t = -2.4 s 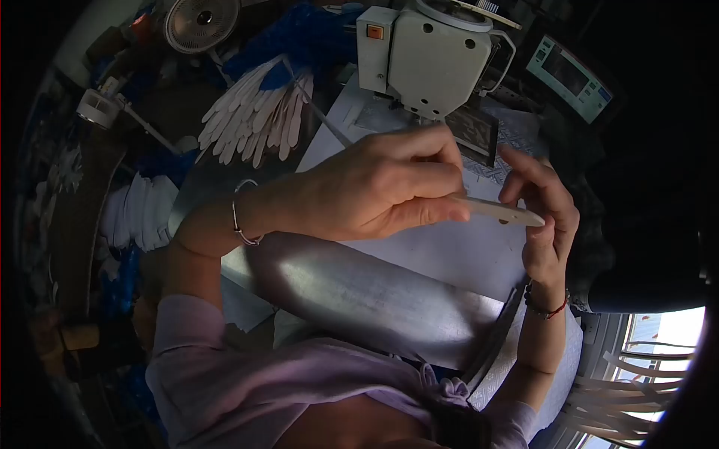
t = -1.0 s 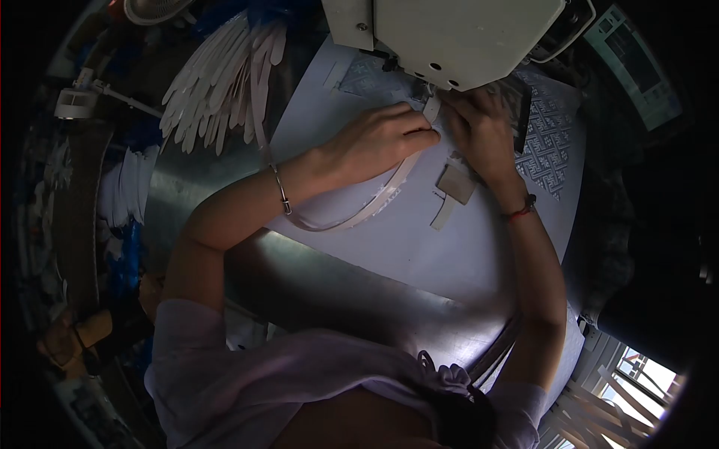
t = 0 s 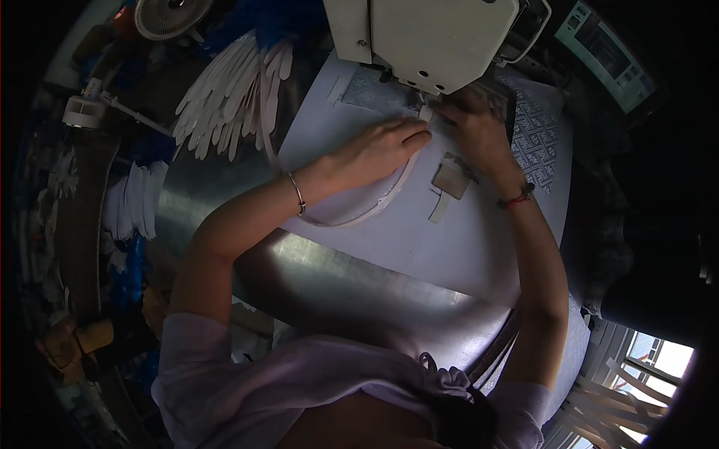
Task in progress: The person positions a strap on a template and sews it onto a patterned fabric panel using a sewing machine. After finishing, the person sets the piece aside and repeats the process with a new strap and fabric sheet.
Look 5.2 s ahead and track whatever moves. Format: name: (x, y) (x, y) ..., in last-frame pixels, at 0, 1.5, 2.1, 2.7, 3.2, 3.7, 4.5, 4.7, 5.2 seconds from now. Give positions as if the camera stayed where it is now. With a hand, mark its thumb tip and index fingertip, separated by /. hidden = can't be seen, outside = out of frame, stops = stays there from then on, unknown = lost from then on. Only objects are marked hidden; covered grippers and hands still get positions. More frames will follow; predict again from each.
long cream strap: (326, 222) (327, 234) (310, 245) (322, 252) (322, 252) (372, 232) (272, 230) (269, 237) (265, 240)
patterned silver fabric panel: (517, 129) (517, 129) (517, 129) (517, 129) (517, 129) (457, 125) (395, 107) (398, 113) (407, 116)
left hand: (409, 146)/(428, 136) (403, 149)/(418, 142) (391, 160)/(403, 149) (349, 142)/(366, 131) (366, 43)/(364, 45) (389, 54)/(387, 56) (317, 49)/(312, 29) (314, 50)/(308, 31) (310, 52)/(304, 35)
right hand: (458, 120)/(440, 103) (459, 146)/(433, 127) (522, 129)/(521, 116) (551, 96)/(548, 96) (409, 30)/(407, 12) (538, 100)/(546, 83) (502, 67)/(506, 69) (524, 93)/(526, 86) (487, 189)/(493, 164)

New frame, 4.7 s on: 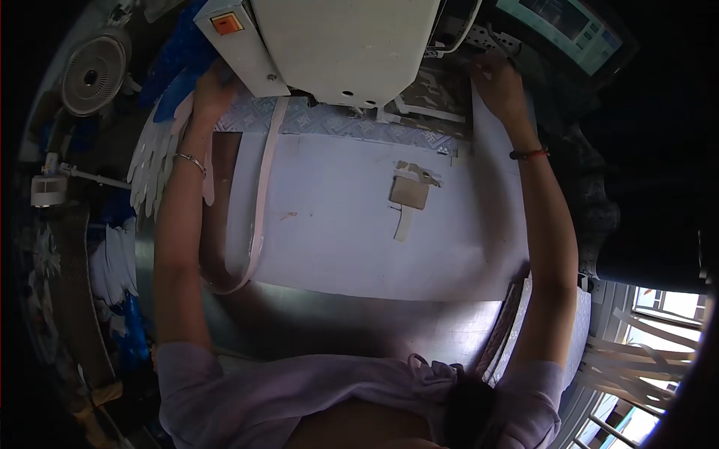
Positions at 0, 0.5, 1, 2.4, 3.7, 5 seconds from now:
patterned silver fabric panel: (337, 121) (351, 123) (353, 127) (274, 106) stops
left hand: (239, 75)/(229, 57) (235, 79)/(226, 62) (234, 79)/(226, 65) (234, 81)/(226, 63) (241, 91)/(234, 60) (226, 145)/(231, 96)
right hand: (469, 68)/(470, 59) (446, 183)/(447, 156) stops

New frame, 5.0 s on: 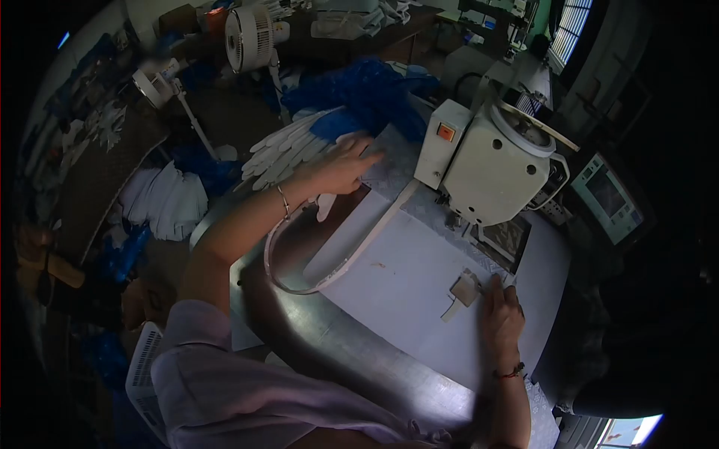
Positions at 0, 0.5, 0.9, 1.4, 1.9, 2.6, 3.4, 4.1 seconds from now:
long cream strap: (301, 292) (363, 321) (395, 284) (346, 376) (358, 347) (328, 349) (337, 332) (321, 316)
left hand: (358, 188)/(384, 159) (409, 279)/(437, 271) (372, 282)/(384, 271) (504, 219)/(535, 226) (485, 265)/(508, 273) (458, 322)/(463, 342) (450, 272)/(466, 271) (449, 251)/(464, 244)
right hand: (492, 295)/(497, 277) (388, 313)/(376, 302) (583, 304)/(572, 287) (377, 354)/(360, 351) (389, 347)/(367, 343) (544, 270)/(527, 275) (484, 234)/(482, 234) (471, 240)/(468, 224)

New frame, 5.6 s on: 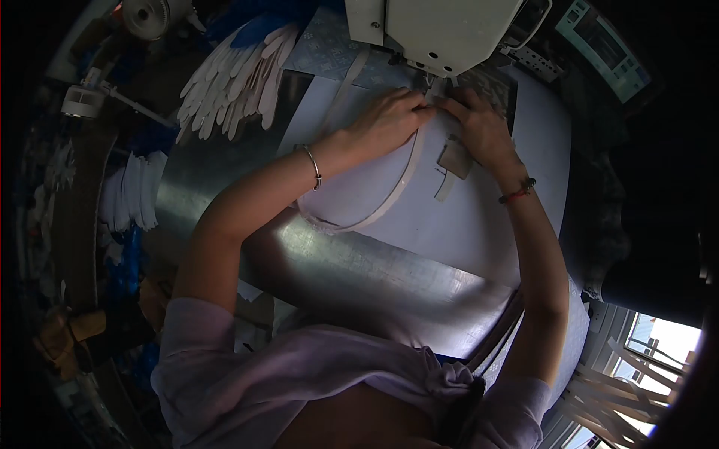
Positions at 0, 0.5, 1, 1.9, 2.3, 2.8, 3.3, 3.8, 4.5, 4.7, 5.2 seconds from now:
long cream strap: (331, 228) (331, 230) (332, 232) (323, 254) (334, 227) (332, 234) (337, 234) (293, 245) (268, 259) (260, 232) (260, 232)
patterned silver fabric panel: (376, 70) (376, 70) (376, 70) (376, 70) (376, 70) (376, 70) (391, 76) (339, 53) (181, 256) (229, 258) (229, 258)
patterned silver fabric panel: (573, 342) (573, 342) (573, 342) (573, 342) (573, 342) (573, 342) (573, 342) (573, 342) (573, 342) (573, 342) (515, 357)
left hand: (413, 120)/(431, 113) (408, 124)/(426, 115) (404, 122)/(425, 114) (398, 139)/(414, 133) (388, 142)/(410, 128) (293, 57)/(299, 50) (355, 57)/(359, 46) (304, 64)/(306, 44) (217, 277)/(206, 274) (263, 275)/(254, 263) (302, 306)/(304, 301)
right hand: (459, 119)/(441, 102) (460, 119)/(440, 101) (463, 118)/(441, 100) (457, 157)/(442, 134) (446, 165)/(449, 139) (446, 166)/(451, 138) (443, 163)/(448, 137) (540, 265)/(549, 227) (550, 297)/(562, 262) (550, 303)/(561, 274) (509, 234)/(508, 207)

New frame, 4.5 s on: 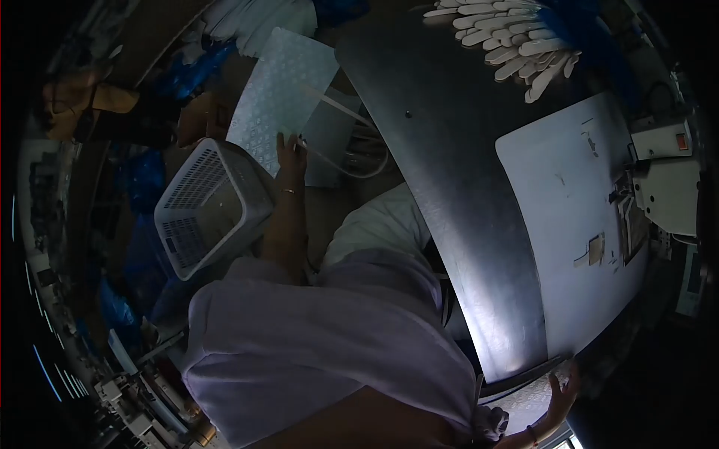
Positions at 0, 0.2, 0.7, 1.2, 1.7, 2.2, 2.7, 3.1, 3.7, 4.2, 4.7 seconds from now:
long cream strap: (374, 173) (384, 145) (384, 145) (384, 145) hidden hidden hidden hidden hidden hidden hidden
patterned silver fabric panel: (281, 99) (322, 138) (322, 138) (322, 138) hidden hidden hidden hidden hidden hidden hidden
patterned silver fabric panel: (528, 406) (528, 406) (526, 403) (535, 398) outside (569, 377) (554, 374) (539, 354) (558, 320) (587, 289) (587, 285)
left hand: (302, 145)/(292, 134) (343, 178)/(344, 162) (408, 248)/(407, 243) (509, 383)/(513, 376) (485, 410)/(504, 410) (609, 328)/(648, 300) (609, 309)/(620, 310) (588, 261)/(596, 295) (604, 223)/(612, 232) (627, 235)/(634, 234) (630, 199)/(634, 193)
right hand: (550, 380)/(572, 364) (547, 384)/(566, 371) (576, 320)/(587, 303) (574, 351)/(587, 340) outside (609, 317)/(616, 313) (587, 386)/(604, 381) (578, 379)/(589, 368) (586, 366)/(596, 355) (626, 327)/(630, 323) (623, 323)/(630, 327)

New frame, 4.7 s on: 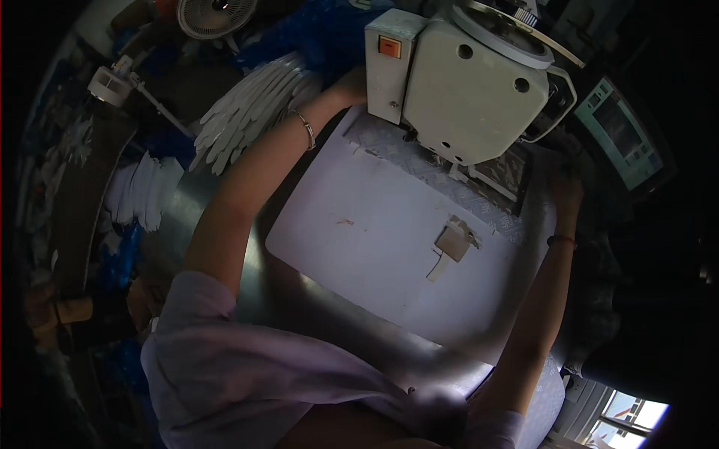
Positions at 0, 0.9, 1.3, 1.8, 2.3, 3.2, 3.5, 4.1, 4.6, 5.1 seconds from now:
patterned silver fabric panel: (449, 182) (471, 197) (463, 191) stops
left hand: (389, 90)/(396, 82) (398, 218)/(392, 168) (397, 218)/(394, 170) (398, 218)/(396, 170) (394, 216)/(395, 170) (374, 195)/(383, 165) (372, 195)/(382, 165) (364, 194)/(375, 165) (276, 90)/(269, 73) (278, 96)/(275, 87)
right hand: (549, 166)/(563, 162) (562, 178)/(568, 178) (564, 181)/(571, 178) (562, 183)/(568, 182) (562, 191)/(569, 184) (546, 216)/(567, 204) (545, 216)/(569, 203) (550, 216)/(563, 205) (551, 215)/(562, 205) (548, 225)/(556, 218)

